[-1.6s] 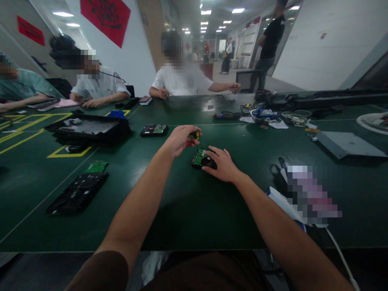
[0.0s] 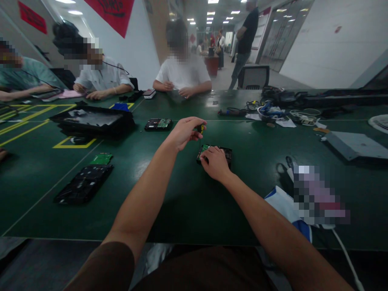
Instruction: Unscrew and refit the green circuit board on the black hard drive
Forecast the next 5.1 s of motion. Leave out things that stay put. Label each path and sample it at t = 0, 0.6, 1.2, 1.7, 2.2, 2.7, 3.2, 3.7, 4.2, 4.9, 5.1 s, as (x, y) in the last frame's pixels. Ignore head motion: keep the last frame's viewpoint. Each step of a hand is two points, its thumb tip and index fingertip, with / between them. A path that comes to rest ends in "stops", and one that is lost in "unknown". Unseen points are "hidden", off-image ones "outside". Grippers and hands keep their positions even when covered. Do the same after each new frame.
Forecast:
yellow and black screwdriver: (201, 129) (202, 130) (200, 129) (199, 128) (200, 129) (202, 130) (203, 131) (219, 131) (237, 134) (205, 127) (200, 128)
black hard drive with green circuit board: (215, 156) (215, 156) (213, 156) (216, 162) (218, 168) stops
left hand: (204, 121)/(207, 124) (205, 121)/(207, 125) (205, 116)/(204, 125) (203, 116)/(203, 123) (205, 117)/(204, 124) (206, 119)/(205, 126) (209, 120)/(207, 127) (222, 118)/(221, 123) (221, 139)/(219, 139) (214, 127)/(214, 123) (209, 128)/(207, 124)
right hand: (203, 156)/(202, 158) (213, 151)/(211, 153) (209, 163)/(213, 147) (220, 148)/(226, 148) (216, 152)/(216, 147) (214, 157)/(213, 150) (216, 154)/(218, 148) (220, 144)/(222, 132) (233, 139)/(234, 134) (225, 150)/(230, 149) (218, 155)/(227, 148)

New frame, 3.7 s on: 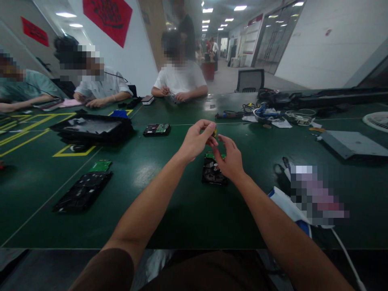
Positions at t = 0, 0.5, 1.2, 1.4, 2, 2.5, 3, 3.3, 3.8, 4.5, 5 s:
yellow and black screwdriver: (214, 135) (232, 137) (200, 131) (196, 132) (198, 130) (200, 132) (201, 132) (202, 132) stops
left hand: (215, 123)/(215, 127) (217, 142)/(215, 143) (210, 131)/(209, 127) (205, 132)/(203, 128) (205, 128)/(203, 125) (208, 131)/(207, 127) (208, 131)/(207, 128) (210, 132)/(209, 128) (212, 134)/(211, 128) (210, 133)/(212, 126) (211, 133)/(215, 127)
right hand: (216, 147)/(217, 135) (229, 142)/(229, 137) (222, 152)/(227, 151) (215, 158)/(224, 151) (220, 157)/(222, 152) (220, 157)/(222, 153) (220, 157)/(222, 152) (220, 157)/(222, 153) (220, 157)/(221, 153) (220, 158)/(222, 151) (217, 183)/(217, 149)

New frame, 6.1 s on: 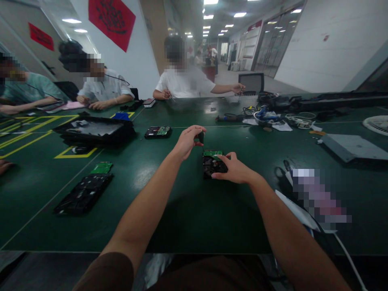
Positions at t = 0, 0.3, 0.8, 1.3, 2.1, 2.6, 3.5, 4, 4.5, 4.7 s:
right hand: (213, 175)/(218, 155) (216, 180)/(218, 155) (214, 162)/(218, 154) (215, 161)/(218, 155) (215, 161)/(219, 154) (215, 161)/(218, 154) (222, 158)/(219, 154) (222, 157)/(218, 154) (221, 158)/(217, 155) (219, 159)/(216, 155)

